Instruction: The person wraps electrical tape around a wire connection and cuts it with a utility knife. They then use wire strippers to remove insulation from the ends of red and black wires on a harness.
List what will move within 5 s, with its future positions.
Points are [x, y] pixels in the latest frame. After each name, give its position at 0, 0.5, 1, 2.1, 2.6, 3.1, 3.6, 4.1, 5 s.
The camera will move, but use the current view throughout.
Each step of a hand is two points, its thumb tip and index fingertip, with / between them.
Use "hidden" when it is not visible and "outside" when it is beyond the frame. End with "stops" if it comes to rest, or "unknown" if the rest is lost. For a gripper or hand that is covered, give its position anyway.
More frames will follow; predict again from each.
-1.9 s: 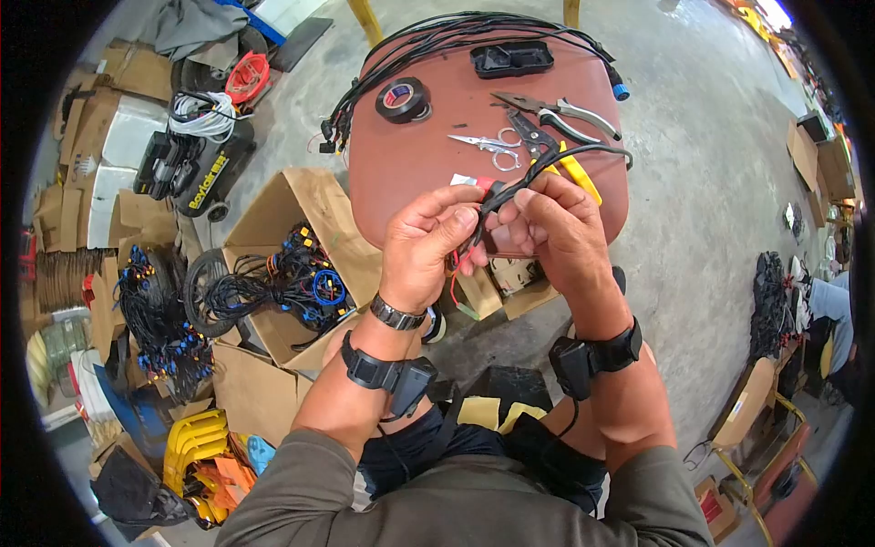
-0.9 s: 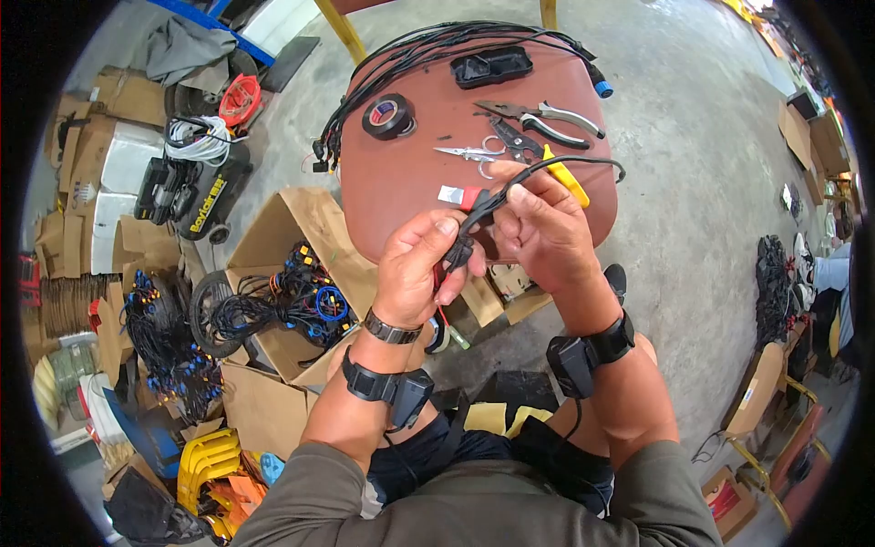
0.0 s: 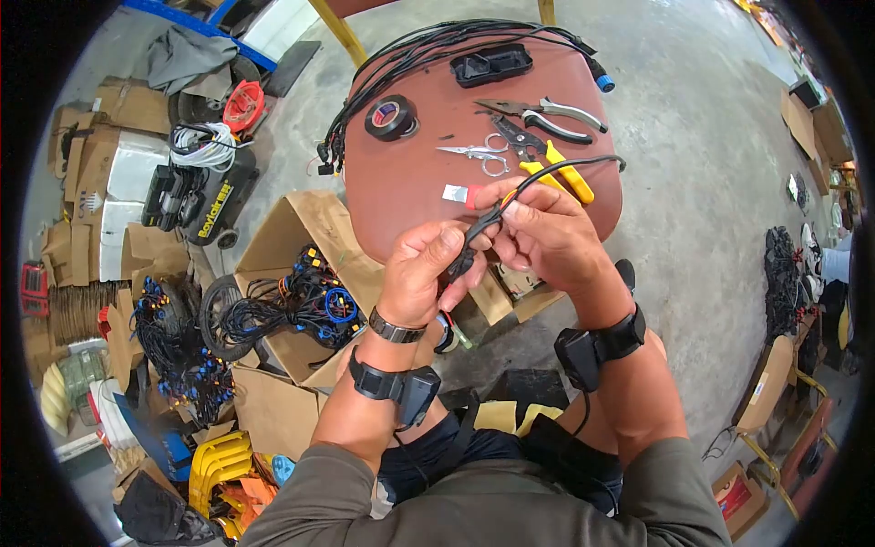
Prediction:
black cable harness with fuse holder and yellow connector: [492, 216] [490, 238] [509, 287] [586, 345] [525, 328] [511, 308] [537, 240] [527, 227] [536, 225]
left hand: [449, 228]/[486, 239] [467, 260]/[484, 259] [530, 271]/[537, 250] [584, 357]/[571, 346] [558, 300]/[551, 302] [521, 269]/[540, 238] [521, 270]/[525, 227] [515, 269]/[512, 216] [495, 241]/[500, 233]
right hand: [508, 201]/[486, 203] [491, 234]/[483, 247] [519, 285]/[508, 284] [538, 295]/[544, 294] [518, 341]/[523, 342] [518, 317]/[524, 336] [527, 228]/[523, 240] [542, 229]/[524, 226] [566, 212]/[573, 203]

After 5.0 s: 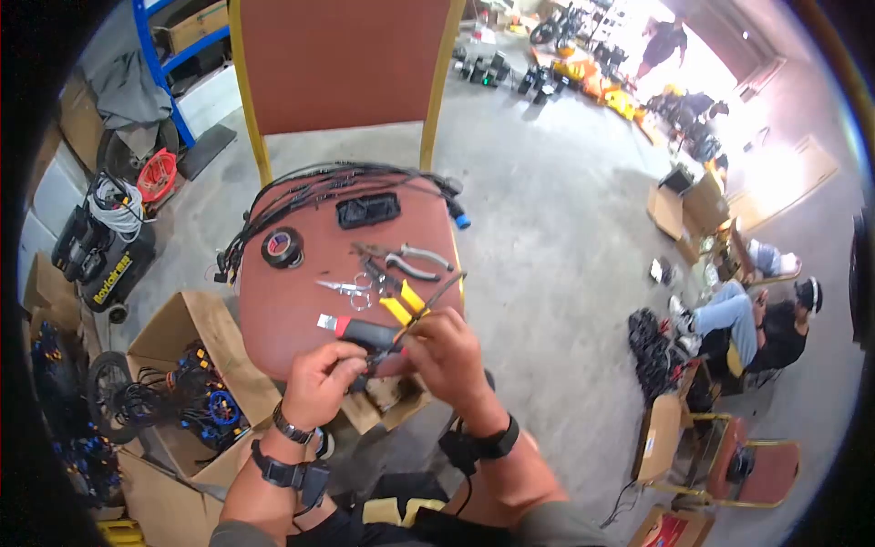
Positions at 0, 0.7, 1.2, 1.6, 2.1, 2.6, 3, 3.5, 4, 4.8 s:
black cable harness with fuse holder and yellow connector: [388, 350] [377, 364] [379, 371] [395, 396] [394, 409] [392, 421] [391, 429] [400, 436] [402, 439] [387, 421]
left hand: [358, 362]/[362, 356] [359, 367]/[367, 350] [367, 371]/[379, 363] [375, 392]/[390, 390] [388, 424]/[399, 420] [381, 439]/[389, 439] [384, 451]/[385, 449] [389, 456]/[389, 455] [387, 458]/[388, 453] [378, 399]/[383, 409]
right hand: [411, 340]/[416, 334] [400, 372]/[393, 361] [395, 379]/[387, 370] [402, 392]/[395, 385] [401, 421]/[398, 416] [401, 433]/[399, 426] [409, 439]/[407, 431] [419, 443]/[418, 437] [419, 445]/[420, 441] [402, 427]/[405, 421]

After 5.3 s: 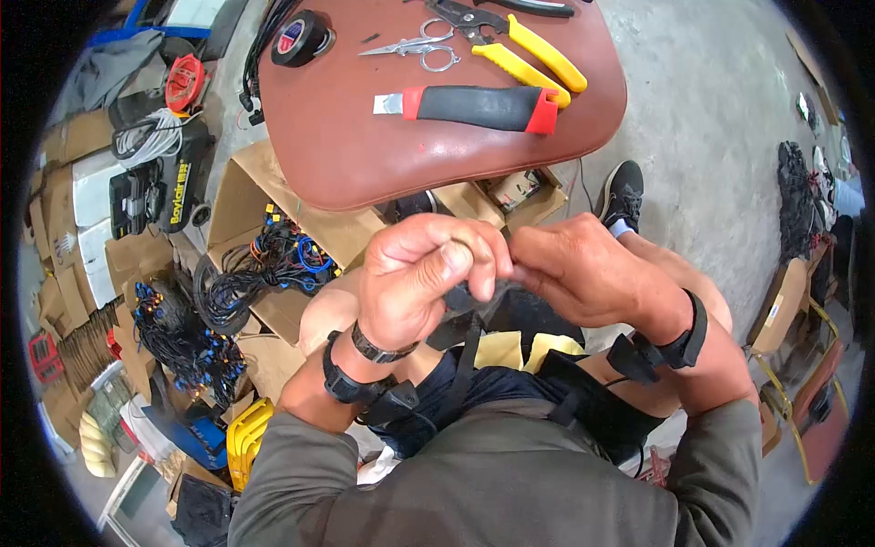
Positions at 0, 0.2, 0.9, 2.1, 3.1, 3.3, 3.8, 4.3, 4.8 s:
black cable harness with fuse holder and yellow connector: [501, 287] [499, 298] [504, 282] [491, 240] [443, 258] [441, 266] [452, 246] [480, 225] [438, 242]
left hand: [457, 258]/[489, 259] [471, 287]/[490, 293] [466, 282]/[485, 282] [470, 217]/[481, 190] [422, 275]/[398, 177] [414, 284]/[394, 178] [407, 263]/[407, 209] [440, 285]/[416, 296] [388, 244]/[391, 179]
right hand: [514, 280]/[526, 267] [516, 303]/[519, 290] [522, 301]/[535, 287] [516, 254]/[534, 257] [440, 241]/[405, 190] [427, 246]/[401, 197] [453, 213]/[457, 213] [479, 178]/[482, 181] [454, 195]/[447, 191]

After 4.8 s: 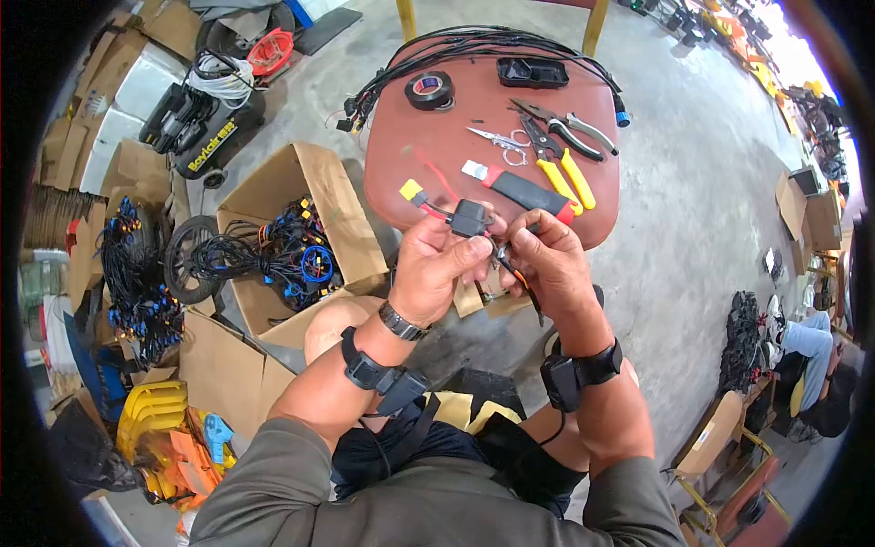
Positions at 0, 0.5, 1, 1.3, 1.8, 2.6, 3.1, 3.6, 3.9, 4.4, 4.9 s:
black cable harness with fuse holder and yellow connector: [500, 254] [474, 220] [452, 163] [441, 159] [438, 171] [442, 170] [441, 172] [449, 180] [446, 179] [441, 172] [437, 173]
red and black utility knife: [522, 191] [522, 191] [504, 186] [524, 177] [495, 194] [490, 200] [488, 203] [484, 205] stops
left hand: [482, 238]/[490, 208] [428, 183]/[443, 157] [421, 129]/[420, 126] [406, 116]/[422, 118] [404, 122]/[423, 132] [422, 126]/[436, 136] [428, 126]/[437, 137] [447, 139]/[446, 144] [441, 135]/[441, 142] [431, 126]/[432, 137] [422, 128]/[425, 139]
right hand: [520, 231]/[512, 230] [497, 197]/[489, 195] [510, 199]/[506, 165] [512, 191]/[518, 146] [484, 213]/[486, 157] [490, 211]/[481, 159] [489, 215]/[477, 164] [499, 218]/[480, 170] [502, 220]/[484, 175] [498, 217]/[479, 173] [498, 215]/[476, 177]

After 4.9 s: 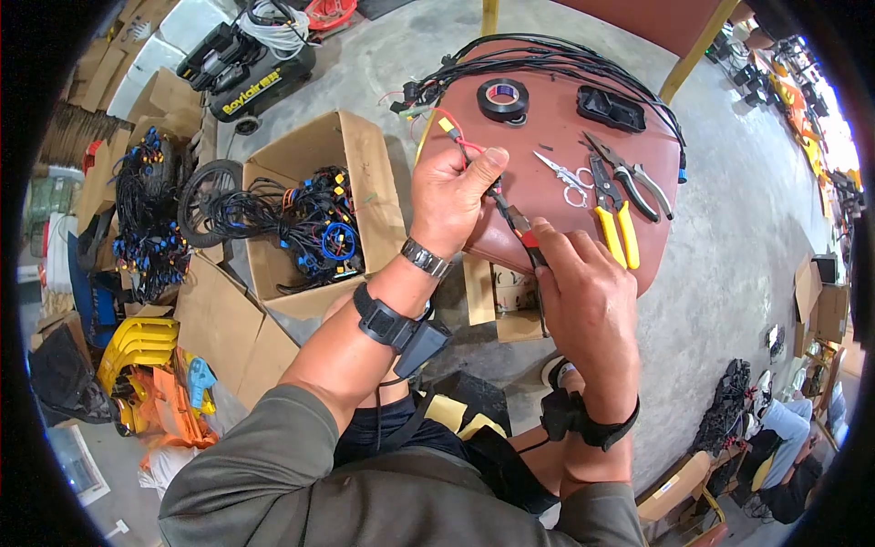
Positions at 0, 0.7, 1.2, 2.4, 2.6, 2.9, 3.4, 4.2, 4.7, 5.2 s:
black cable harness with fuse holder and yellow connector: [502, 205] [510, 213] [511, 211] [508, 213] [507, 213] [505, 212] [498, 208] [528, 221] [546, 231] [578, 232]
red and black utility knife: [535, 250] [548, 248] [539, 248] [537, 251] [537, 251] [537, 251] [586, 230] [581, 235] stops
left hand: [500, 153]/[497, 163] [504, 155]/[501, 172] [517, 164]/[513, 176] [505, 161]/[505, 169] [503, 157]/[503, 171] [492, 157]/[494, 173] [482, 144]/[484, 164] [523, 171]/[530, 176] [531, 209]/[542, 187] [551, 252]/[556, 264]
right hand: [554, 270]/[545, 226] [567, 268]/[560, 226] [558, 267]/[550, 222] [558, 274]/[549, 230] [557, 274]/[549, 230] [557, 274]/[546, 232] [588, 247]/[592, 201] [530, 244]/[540, 226] [563, 227]/[563, 214] [556, 272]/[552, 255]

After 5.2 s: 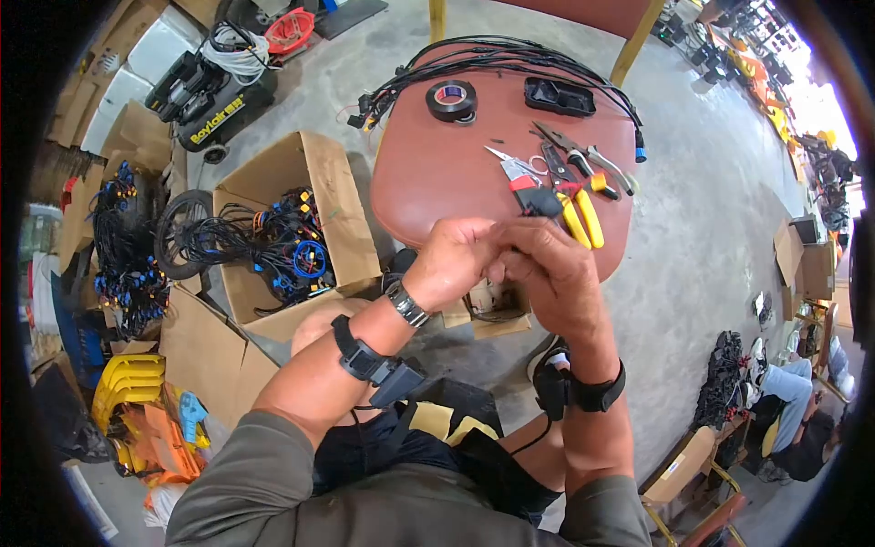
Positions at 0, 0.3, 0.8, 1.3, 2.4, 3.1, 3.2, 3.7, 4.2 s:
black cable harness with fuse holder and yellow connector: [530, 213] [552, 280] [531, 356] [534, 362] [539, 368] [554, 319] [548, 304] [501, 250] [465, 254]
left hand: [507, 238]/[514, 250] [521, 300]/[522, 305] [515, 364]/[505, 362] [516, 368]/[508, 365] [517, 371]/[511, 370] [536, 331]/[545, 330] [527, 319]/[537, 315] [495, 263]/[502, 274] [473, 199]/[479, 214]
right hand: [511, 255]/[504, 237] [543, 301]/[535, 299] [550, 379]/[553, 376] [558, 382]/[566, 383] [576, 386]/[581, 395] [581, 366]/[574, 356] [594, 340]/[581, 330] [519, 261]/[519, 245] [481, 269]/[486, 264]

